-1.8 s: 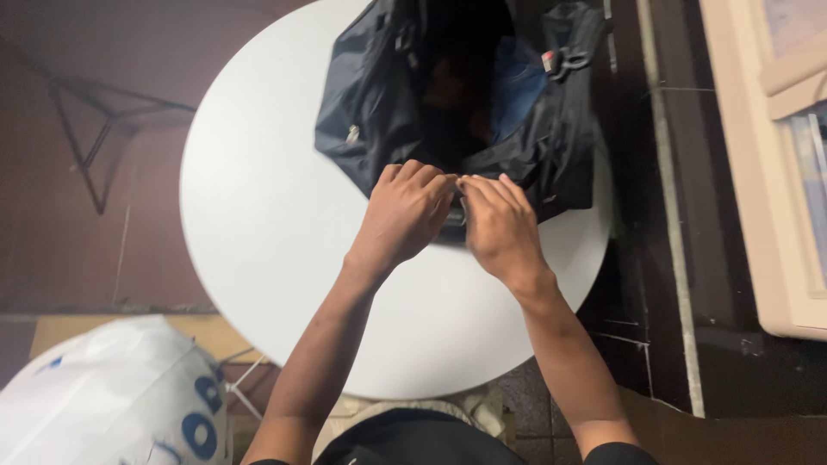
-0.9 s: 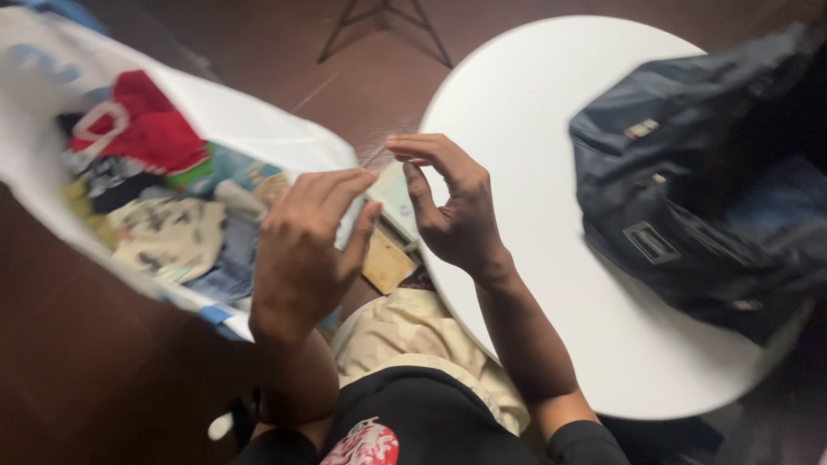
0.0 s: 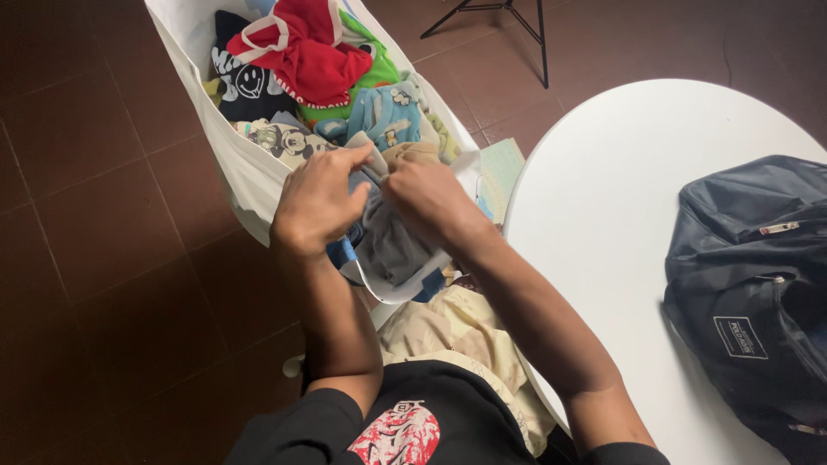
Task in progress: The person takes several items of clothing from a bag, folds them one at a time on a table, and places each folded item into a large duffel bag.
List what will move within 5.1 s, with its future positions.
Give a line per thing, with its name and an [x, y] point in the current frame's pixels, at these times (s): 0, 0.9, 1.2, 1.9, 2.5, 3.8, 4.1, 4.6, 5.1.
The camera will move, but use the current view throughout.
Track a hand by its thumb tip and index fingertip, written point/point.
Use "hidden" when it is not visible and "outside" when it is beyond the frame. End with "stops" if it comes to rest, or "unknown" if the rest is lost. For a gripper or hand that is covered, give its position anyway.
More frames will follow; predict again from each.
gray shorts: [392, 239] [546, 171] [624, 224] [640, 365] [651, 344] [624, 350] [615, 340] [615, 345] [625, 349]
left hand: [369, 185]/[369, 151] [614, 233]/[618, 172] [672, 282]/[667, 248] [643, 347]/[651, 342] [689, 292]/[685, 273] [646, 313]/[682, 324] [638, 281]/[637, 251] [641, 305]/[650, 287] [648, 286]/[655, 273]
right hand: [400, 199]/[402, 200] [643, 163]/[620, 126] [719, 269]/[674, 222] [704, 366]/[679, 337] [710, 378]/[706, 371] [629, 362]/[670, 357] [669, 335]/[690, 319] [645, 329]/[703, 325] [646, 333]/[698, 321]

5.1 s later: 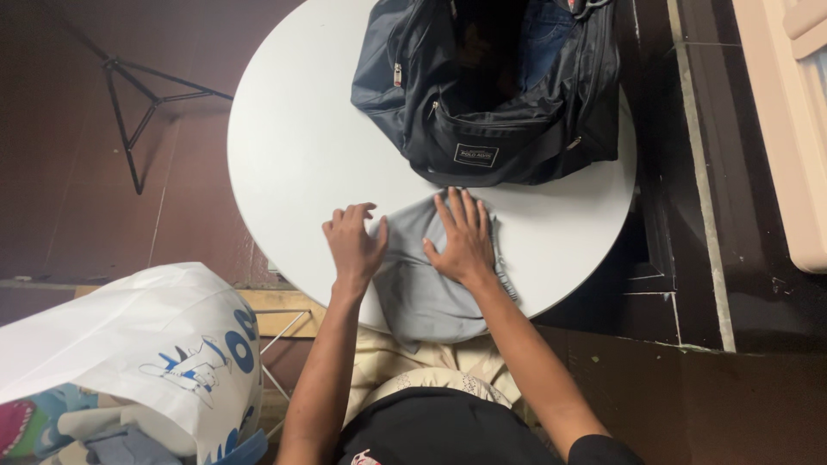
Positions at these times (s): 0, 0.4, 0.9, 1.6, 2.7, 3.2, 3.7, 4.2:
left hand: [382, 220]/[374, 208] [409, 205]/[405, 187] [417, 213]/[405, 208] [431, 225]/[432, 191] [401, 275]/[417, 232] [439, 305]/[430, 258] [429, 306]/[421, 267] [450, 252]/[445, 216]
right hand: [427, 242]/[440, 194] [427, 242]/[429, 206] [426, 241]/[434, 204] [435, 227]/[443, 195] [451, 250]/[437, 235] [441, 279]/[447, 240] [440, 308]/[457, 264] [454, 263]/[465, 233]

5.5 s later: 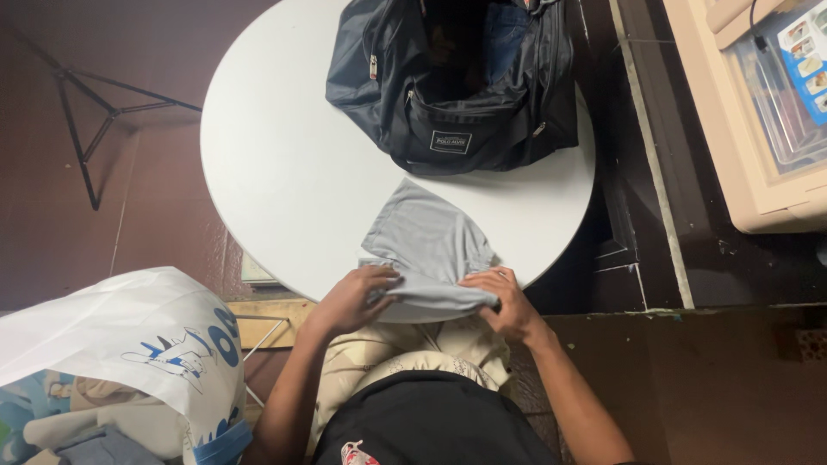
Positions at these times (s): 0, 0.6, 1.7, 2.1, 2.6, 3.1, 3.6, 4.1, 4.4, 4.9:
gray shorts: [429, 252] [422, 280] [420, 257] [419, 254] [422, 246] [420, 239] [418, 240] [430, 254] [433, 256] [445, 246]
left hand: [397, 298]/[401, 286] [390, 263]/[369, 224] [430, 226]/[422, 190] [404, 218]/[391, 190] [437, 279]/[427, 234] [432, 286]/[427, 238] [407, 336]/[420, 273] [384, 317]/[392, 303] [382, 301]/[386, 298] [402, 207]/[395, 198]
right hand: [482, 313]/[466, 290] [467, 236]/[450, 236] [434, 220]/[438, 192] [435, 218]/[446, 187] [438, 212]/[449, 183] [452, 241]/[443, 222] [462, 245]/[449, 234] [467, 323]/[465, 296] [501, 302]/[490, 285] [502, 233]/[501, 228]

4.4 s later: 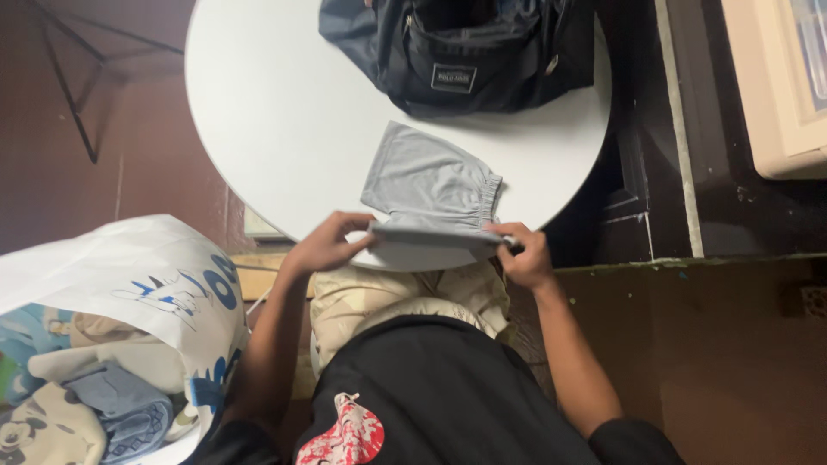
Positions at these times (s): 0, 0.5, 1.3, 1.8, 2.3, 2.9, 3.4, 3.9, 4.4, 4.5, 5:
gray shorts: [433, 196] [446, 189] [444, 180] [445, 186] [436, 186] [429, 207] [427, 210] [430, 200] [431, 197] [432, 199] [458, 200]
left hand: [380, 240]/[384, 238] [401, 146]/[394, 137] [448, 194]/[446, 148] [428, 201]/[418, 156] [396, 234]/[395, 195] [384, 198]/[382, 196] [381, 192]/[370, 167] [427, 205]/[425, 170] [428, 213]/[408, 166] [426, 216]/[405, 167] [408, 214]/[413, 199]
right hand: [502, 246]/[491, 228] [505, 175]/[504, 170] [452, 182]/[451, 157] [464, 200]/[483, 163] [469, 222]/[467, 202] [473, 196]/[470, 196] [473, 196]/[474, 178] [441, 197]/[435, 180] [443, 211]/[449, 174] [453, 212]/[464, 173] [504, 192]/[524, 180]

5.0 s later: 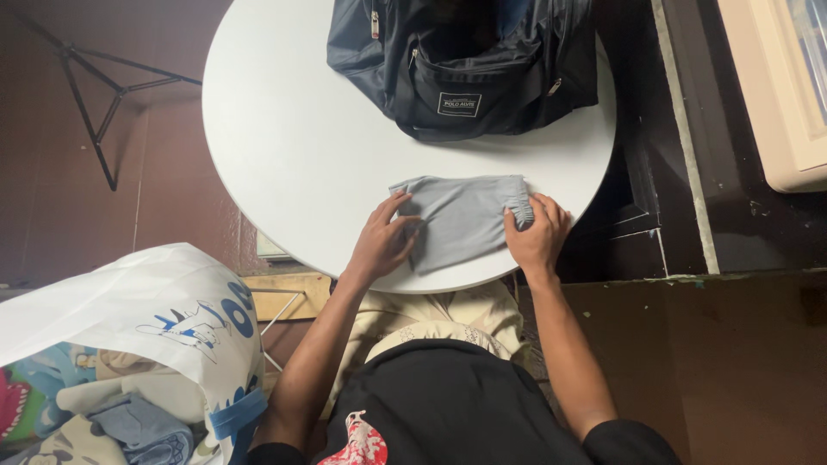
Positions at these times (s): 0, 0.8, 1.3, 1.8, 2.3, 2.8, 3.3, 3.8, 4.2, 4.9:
gray shorts: [463, 222] [434, 222] [432, 227] [432, 221] [437, 205] [472, 6] hidden hidden hidden hidden
left hand: [413, 237]/[417, 222] [410, 230]/[406, 191] [416, 242]/[417, 202] [419, 230]/[394, 204] [415, 224]/[410, 202] [470, 64]/outside outside outside outside [456, 35]/[451, 27]
right hand: [508, 213]/[528, 200] [420, 250]/[424, 219] [440, 213]/[429, 187] [450, 217]/[469, 191] [461, 208]/[466, 191] outside outside outside outside [456, 18]/[452, 19]

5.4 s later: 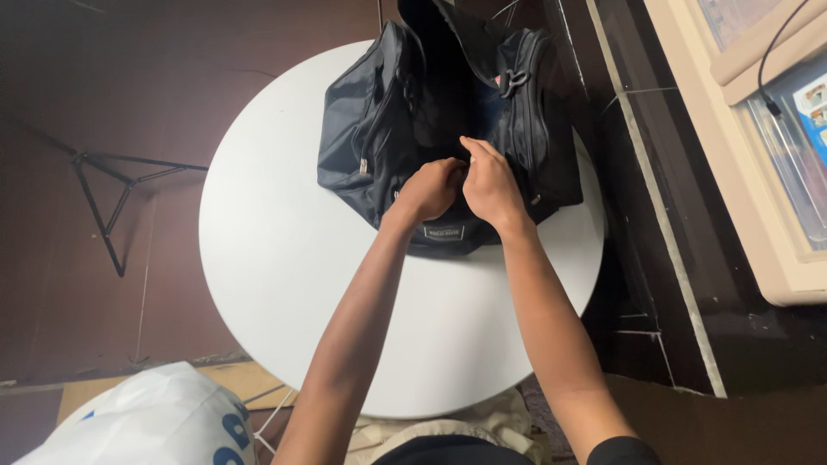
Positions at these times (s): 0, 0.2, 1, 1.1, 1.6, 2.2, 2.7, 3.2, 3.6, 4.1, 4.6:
light blue patterned shirt: outside outside outside outside outside outside outside outside [394, 408] [423, 381] [433, 364]
left hand: [457, 177]/[460, 172] [443, 230]/[446, 211] outside outside outside outside outside outside/[270, 441] [431, 457]/[417, 376] [369, 371]/[375, 344] [352, 343]/[343, 324]
right hand: [475, 156]/[464, 138] [462, 197]/[448, 180] outside outside outside outside outside [334, 400]/[346, 362] [431, 379]/[439, 365] [488, 385]/[480, 369] [532, 347]/[519, 336]

